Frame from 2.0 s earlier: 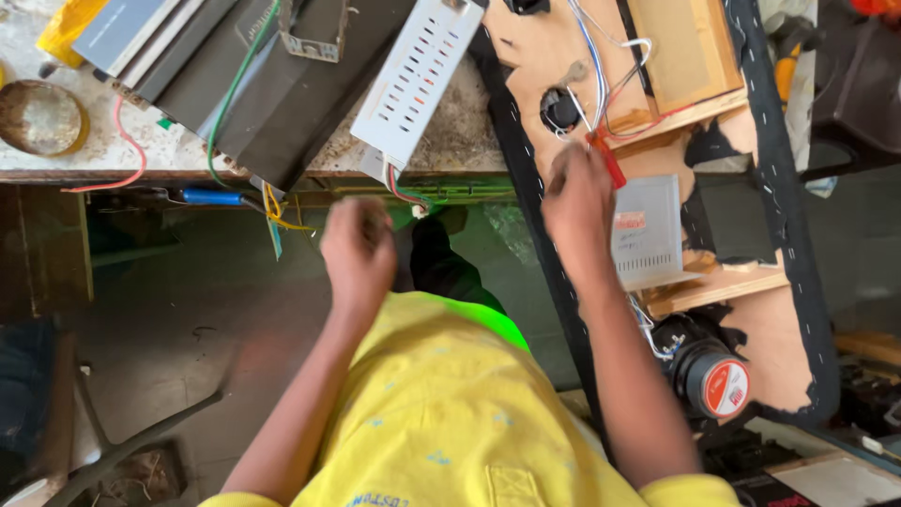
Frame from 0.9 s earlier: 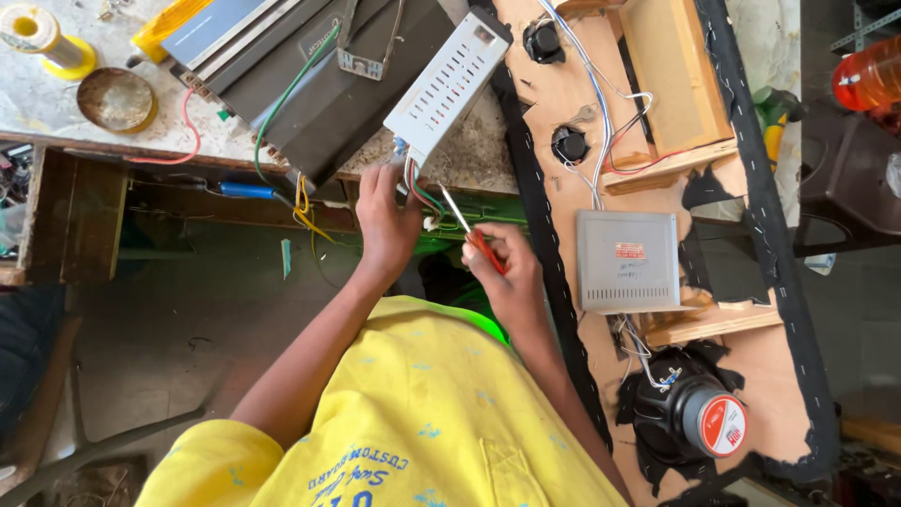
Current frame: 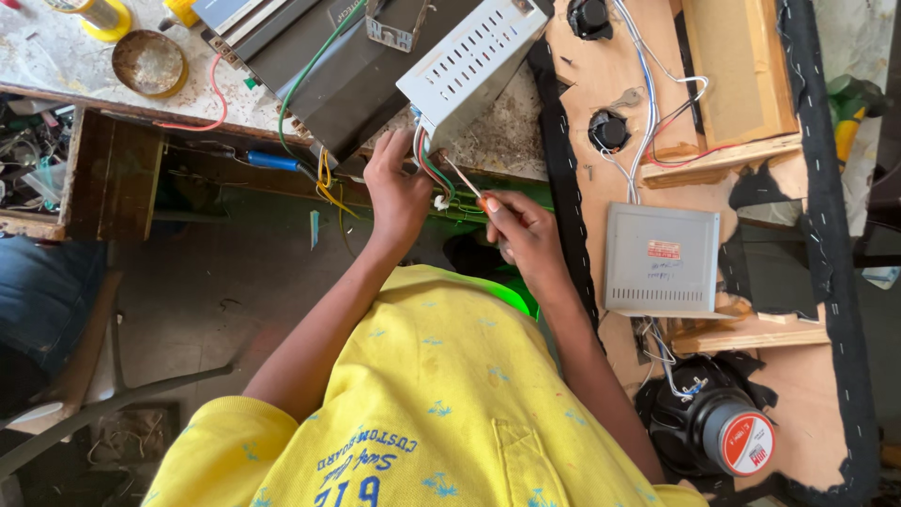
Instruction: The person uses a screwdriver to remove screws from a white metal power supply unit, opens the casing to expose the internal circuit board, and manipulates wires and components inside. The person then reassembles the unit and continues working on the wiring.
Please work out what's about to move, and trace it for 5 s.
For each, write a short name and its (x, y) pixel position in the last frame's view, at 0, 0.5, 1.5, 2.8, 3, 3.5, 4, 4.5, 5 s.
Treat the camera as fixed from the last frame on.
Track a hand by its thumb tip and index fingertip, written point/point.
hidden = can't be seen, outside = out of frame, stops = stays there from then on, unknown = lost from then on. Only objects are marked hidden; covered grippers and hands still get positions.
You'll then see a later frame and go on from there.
red-handled screwdriver: (481, 199) (479, 201) (468, 210) (467, 213) (461, 216) (468, 208) (465, 210) (475, 207) (470, 201)
white vented metal power supply unit with black front: (474, 61) (473, 62) (489, 63) (482, 73) (472, 72) (485, 68) (480, 62) (487, 75) (479, 66)
right hand: (491, 207)/(482, 203) (495, 205)/(482, 210) (468, 208)/(469, 222) (478, 210)/(470, 218) (473, 209)/(472, 213) (472, 205)/(471, 210) (477, 205)/(475, 211) (479, 212)/(491, 207) (485, 201)/(480, 207)

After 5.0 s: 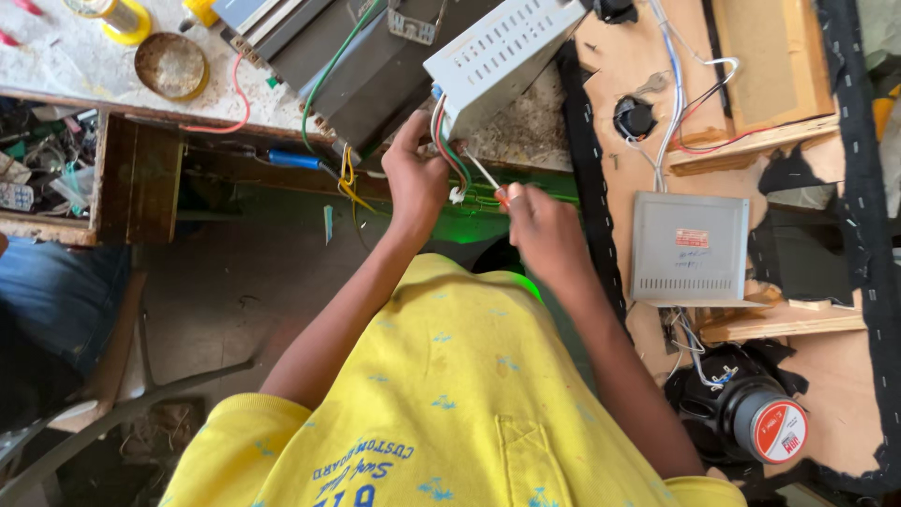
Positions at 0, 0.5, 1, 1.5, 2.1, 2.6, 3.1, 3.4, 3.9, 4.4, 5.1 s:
red-handled screwdriver: (498, 190) (502, 191) (491, 194) (498, 198) (499, 203) (497, 194) (634, 121) (699, 37) stops
white vented metal power supply unit with black front: (504, 56) (505, 52) (504, 50) (502, 53) (505, 60) (507, 58) (502, 66) (502, 59) (518, 67) (518, 70) (529, 80)
left hand: (462, 141)/(443, 125) (457, 145)/(444, 127) (451, 147)/(445, 127) (448, 147)/(441, 127) (456, 149)/(439, 132) (462, 148)/(440, 133) (466, 156)/(445, 136) (465, 154)/(451, 142) (472, 162)/(458, 145) (485, 159)/(445, 144) (464, 155)/(459, 141)
right hand: (512, 191)/(507, 198) (506, 193)/(522, 192) (503, 195)/(499, 209) (504, 203)/(517, 196) (505, 207)/(514, 204) (502, 204)/(510, 201) (620, 129)/(642, 122) (528, 150)/(520, 144) (483, 168)/(481, 161) (491, 159)/(479, 168) (502, 162)/(486, 164)

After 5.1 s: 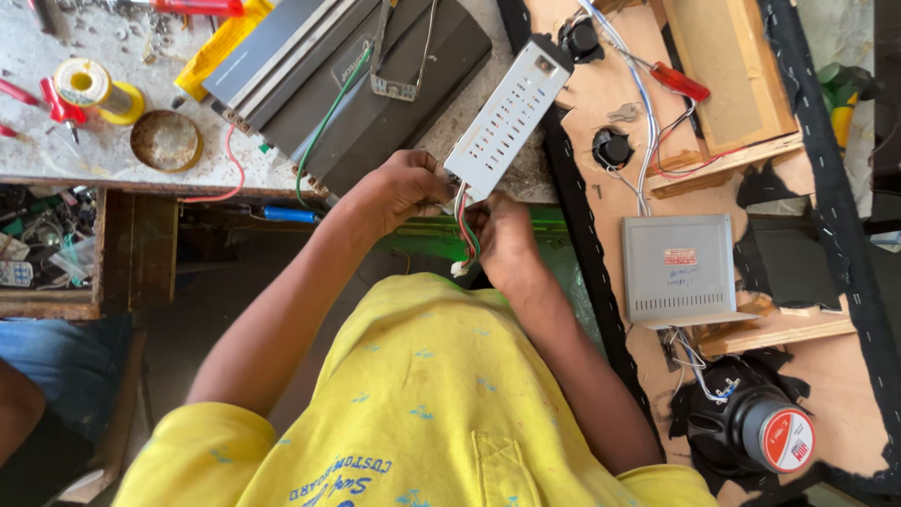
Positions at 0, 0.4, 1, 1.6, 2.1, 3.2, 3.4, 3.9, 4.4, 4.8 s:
white vented metal power supply unit with black front: (508, 120) (524, 119) (508, 106) (502, 107) (496, 99) (496, 106) (496, 105) (496, 101) (498, 109) (497, 111)
left hand: (451, 193)/(446, 180) (460, 181)/(452, 171) (461, 177)/(461, 163) (460, 177)/(459, 168) (456, 176)/(454, 167) (455, 180)/(456, 169) (455, 179)/(455, 169) (454, 179)/(452, 169) (453, 180)/(447, 173) (452, 180)/(446, 175)
right hand: (489, 197)/(474, 200) (480, 198)/(468, 192) (475, 192)/(464, 190) (473, 196)/(465, 203) (474, 196)/(470, 196) (476, 199)/(463, 204) (472, 199)/(467, 204) (472, 202)/(474, 199) (470, 200)/(480, 201) (484, 196)/(490, 196)

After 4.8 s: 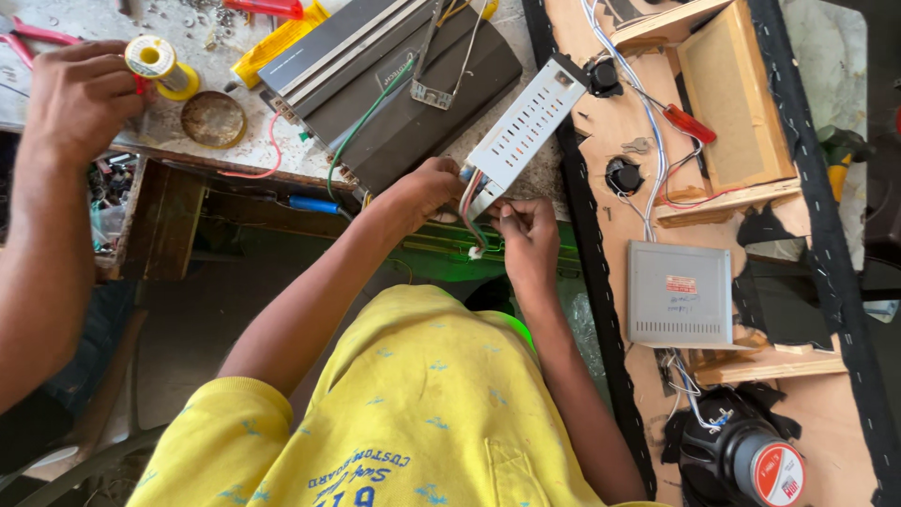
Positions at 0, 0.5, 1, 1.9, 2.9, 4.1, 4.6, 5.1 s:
white vented metal power supply unit with black front: (525, 131) (529, 126) (515, 132) (548, 199) (604, 114) outside (610, 39) (554, 198)
green circuit board with wires: hidden hidden hidden (507, 221) (538, 142) (674, 29) (476, 87) (483, 190)
left hand: (476, 192)/(470, 186) (468, 191)/(464, 178) (488, 198)/(455, 137) (506, 239)/(501, 207) (554, 158)/(545, 167) (686, 150)/(677, 61) (476, 202)/(494, 116) (492, 217)/(469, 207)
right hand: (506, 209)/(511, 209) (512, 206)/(516, 207) (586, 218)/(591, 216) (586, 219)/(624, 200) (618, 203)/(688, 158) (736, 196)/(744, 182) (640, 241)/(661, 230) (588, 249)/(649, 232)

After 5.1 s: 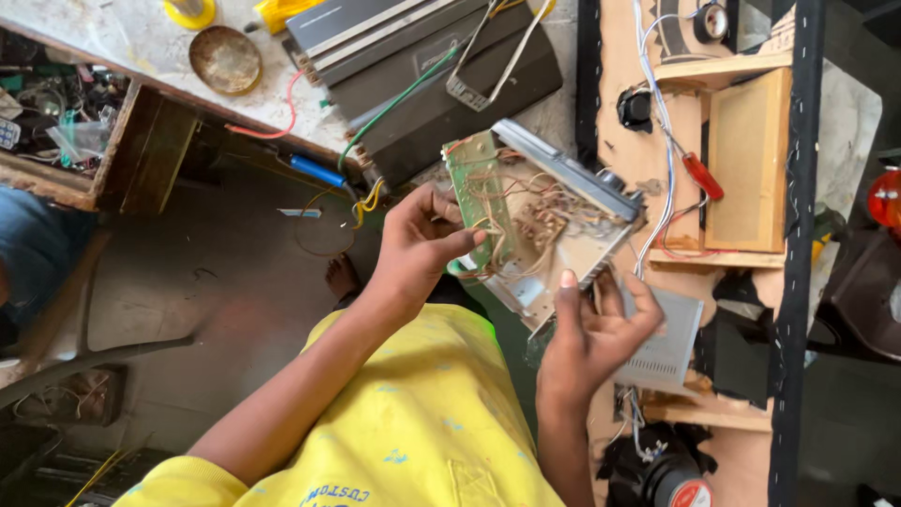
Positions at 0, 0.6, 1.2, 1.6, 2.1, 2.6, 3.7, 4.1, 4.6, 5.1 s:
red-handled screwdriver: (694, 166) (694, 166) (694, 166) (694, 166) (682, 131) (649, 191) (585, 222) stops
white vented metal power supply unit with black front: (546, 223) (559, 155) (519, 161) (523, 157) (510, 175) (521, 179) (525, 183) stops
green circuit board with wires: (477, 200) (525, 178) (555, 131) (556, 141) (510, 124) (508, 138) hidden hidden hidden hidden
left hand: (481, 230)/(459, 215) (572, 182)/(508, 144) (591, 127)/(547, 89) (577, 118)/(569, 59) (548, 157)/(555, 125) (558, 155)/(583, 132) (560, 164)/(582, 128) (560, 167)/(563, 154) (558, 172)/(567, 156) (556, 173)/(572, 152)
right hand: (570, 280)/(632, 274) (593, 203)/(623, 192) (591, 172)/(589, 167) (576, 151)/(583, 136) (675, 145)/(680, 121) (651, 203)/(649, 195) (594, 232)/(587, 229) (606, 230)/(599, 235) (608, 228)/(606, 239) (597, 230)/(590, 245)

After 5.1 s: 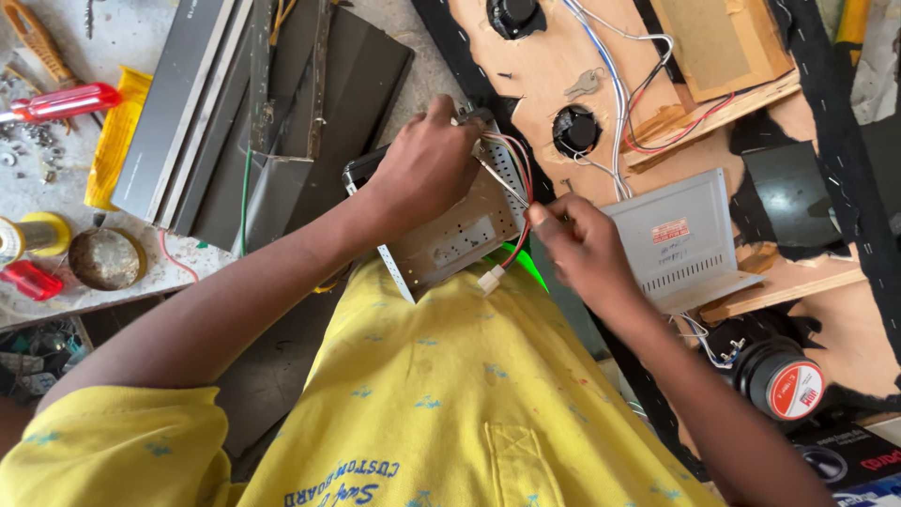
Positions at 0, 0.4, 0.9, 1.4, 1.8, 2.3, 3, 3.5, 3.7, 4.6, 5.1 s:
red-handled screwdriver: (532, 210) (531, 211) (538, 208) (504, 227) (492, 207) (421, 221) outside outside outside stops
white vented metal power supply unit with black front: (436, 206) (436, 208) (436, 209) (387, 226) (398, 237) (291, 270) outside outside outside stops
green circuit board with wires: hidden hidden hidden hidden (441, 219) (342, 234) outside outside outside hidden hidden
off-white slotted metal box: hidden hidden hidden hidden hidden hidden outside outside outside outside (12, 460)
left hand: (469, 164)/(476, 128) (464, 165)/(472, 136) (471, 166)/(475, 140) (437, 205)/(438, 131) (399, 299)/(324, 290) (200, 392)/(184, 349) outside outside outside outside outside
right hand: (542, 212)/(544, 228) (533, 214)/(554, 244) (537, 221)/(560, 238) (515, 235)/(521, 222) (499, 218)/(502, 206) (448, 225)/(466, 200) outside outside outside outside outside

